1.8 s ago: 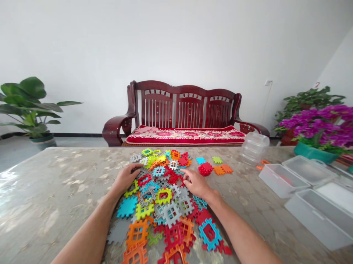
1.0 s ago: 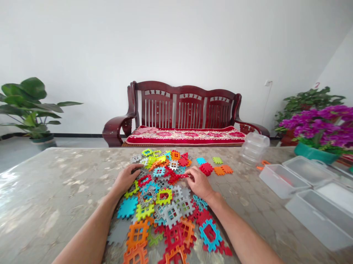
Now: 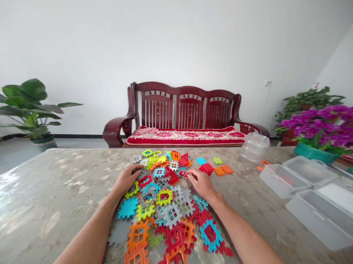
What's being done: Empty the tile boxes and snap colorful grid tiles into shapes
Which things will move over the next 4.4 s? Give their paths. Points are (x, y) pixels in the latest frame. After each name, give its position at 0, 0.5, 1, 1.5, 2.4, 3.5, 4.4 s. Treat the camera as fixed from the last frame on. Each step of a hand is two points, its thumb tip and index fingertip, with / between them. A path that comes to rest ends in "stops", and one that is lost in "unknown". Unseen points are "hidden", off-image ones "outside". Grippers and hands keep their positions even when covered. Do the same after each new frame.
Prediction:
red frame tile: (185, 174) (188, 175) (188, 175) (208, 165) (208, 168) stops
blue frame tile: (210, 235) (210, 235) (210, 235) (210, 235) (210, 235) (210, 235) (212, 209)
right hand: (189, 176)/(185, 174) (189, 180)/(187, 171) (188, 179)/(187, 168) (208, 166)/(211, 160) (208, 169)/(212, 164) (182, 181)/(180, 175) (162, 224)/(161, 193)

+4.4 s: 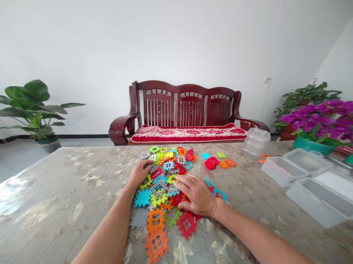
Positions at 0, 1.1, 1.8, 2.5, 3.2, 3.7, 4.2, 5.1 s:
orange arched window tile: hidden hidden hidden (192, 179) (220, 174) (224, 177) (229, 167) (224, 163)
blue frame tile: (220, 196) hidden hidden hidden (213, 185) stops
left hand: (149, 166)/(153, 162) (150, 168)/(154, 163) (149, 168)/(153, 165) (148, 172)/(149, 166) (141, 173)/(143, 167) stops
right hand: (177, 209)/(173, 184) (204, 177)/(200, 174) (197, 185)/(194, 181) (198, 179)/(198, 180) (223, 174)/(220, 170) (224, 180)/(220, 170) (228, 173)/(227, 165) (220, 165)/(221, 161)

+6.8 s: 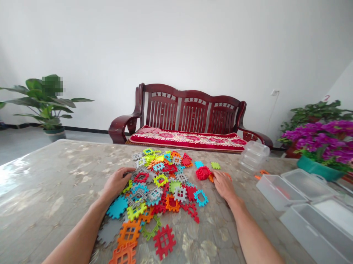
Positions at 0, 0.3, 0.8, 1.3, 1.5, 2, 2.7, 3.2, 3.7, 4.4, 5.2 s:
orange frame tile: (172, 203) (172, 203) (172, 203) (172, 203) (172, 203) (175, 188) (189, 188) (215, 166) (214, 179) stops
right hand: (216, 177)/(210, 172) (217, 178)/(212, 174) (225, 174)/(221, 169) (186, 197)/(185, 183) (176, 213)/(175, 189) (180, 188)/(176, 188) (189, 196)/(186, 180) (213, 172)/(214, 159) (217, 183)/(213, 169) (206, 176)/(199, 171) (148, 227)/(146, 215)

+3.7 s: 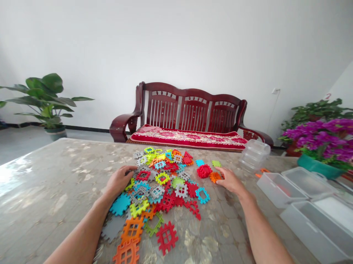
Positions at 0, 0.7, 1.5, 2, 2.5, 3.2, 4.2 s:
orange grid tile: (150, 212) (150, 212) (150, 214) (167, 183) (179, 186) (215, 160) (216, 177)
right hand: (218, 181)/(214, 167) (207, 174)/(200, 169) (150, 224)/(149, 212) (172, 179)/(169, 182) (178, 191)/(177, 174) (214, 165)/(215, 152) (170, 199)/(163, 186)

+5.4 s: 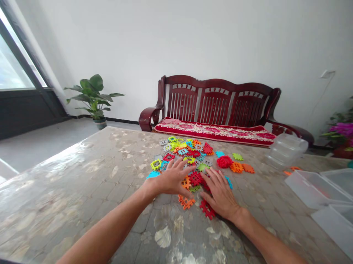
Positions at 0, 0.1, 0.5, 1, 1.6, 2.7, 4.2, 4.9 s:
orange four-pane window tile: (164, 198) (164, 198) (164, 198) (164, 198) (185, 177) (246, 164) (238, 169) (236, 166)
light orange window tile: (186, 200) (187, 197) (187, 197) (187, 197) (187, 197) (187, 197) (187, 197) (186, 192)
red window tile: (208, 208) (209, 207) (209, 199) hidden hidden (209, 184) stops
left hand: (192, 199)/(196, 168) (194, 224)/(201, 184) (204, 196)/(201, 177) (187, 197)/(185, 175) (163, 160)/(160, 156) (160, 162)/(159, 159) stops
right hand: (201, 192)/(200, 174) (206, 186)/(208, 171) (203, 176)/(203, 167) (200, 188)/(200, 171) (192, 181)/(187, 167) (244, 166)/(250, 153) (232, 166)/(228, 163) (186, 193)/(184, 195)

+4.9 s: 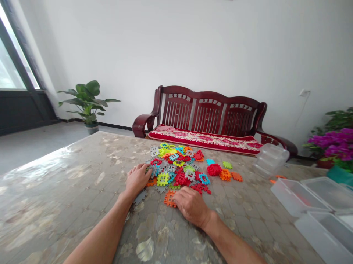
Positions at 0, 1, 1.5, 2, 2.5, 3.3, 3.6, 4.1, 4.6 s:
light orange window tile: (171, 198) (201, 178) (202, 180) (203, 181) (234, 166) (235, 176) (236, 175) (224, 171) hidden
right hand: (174, 202)/(172, 204) (207, 172)/(202, 170) (201, 184)/(199, 172) (202, 187)/(199, 173) (230, 169)/(231, 158) (233, 178)/(236, 169) (235, 177)/(238, 170) (220, 171)/(221, 164) (218, 172)/(217, 165)

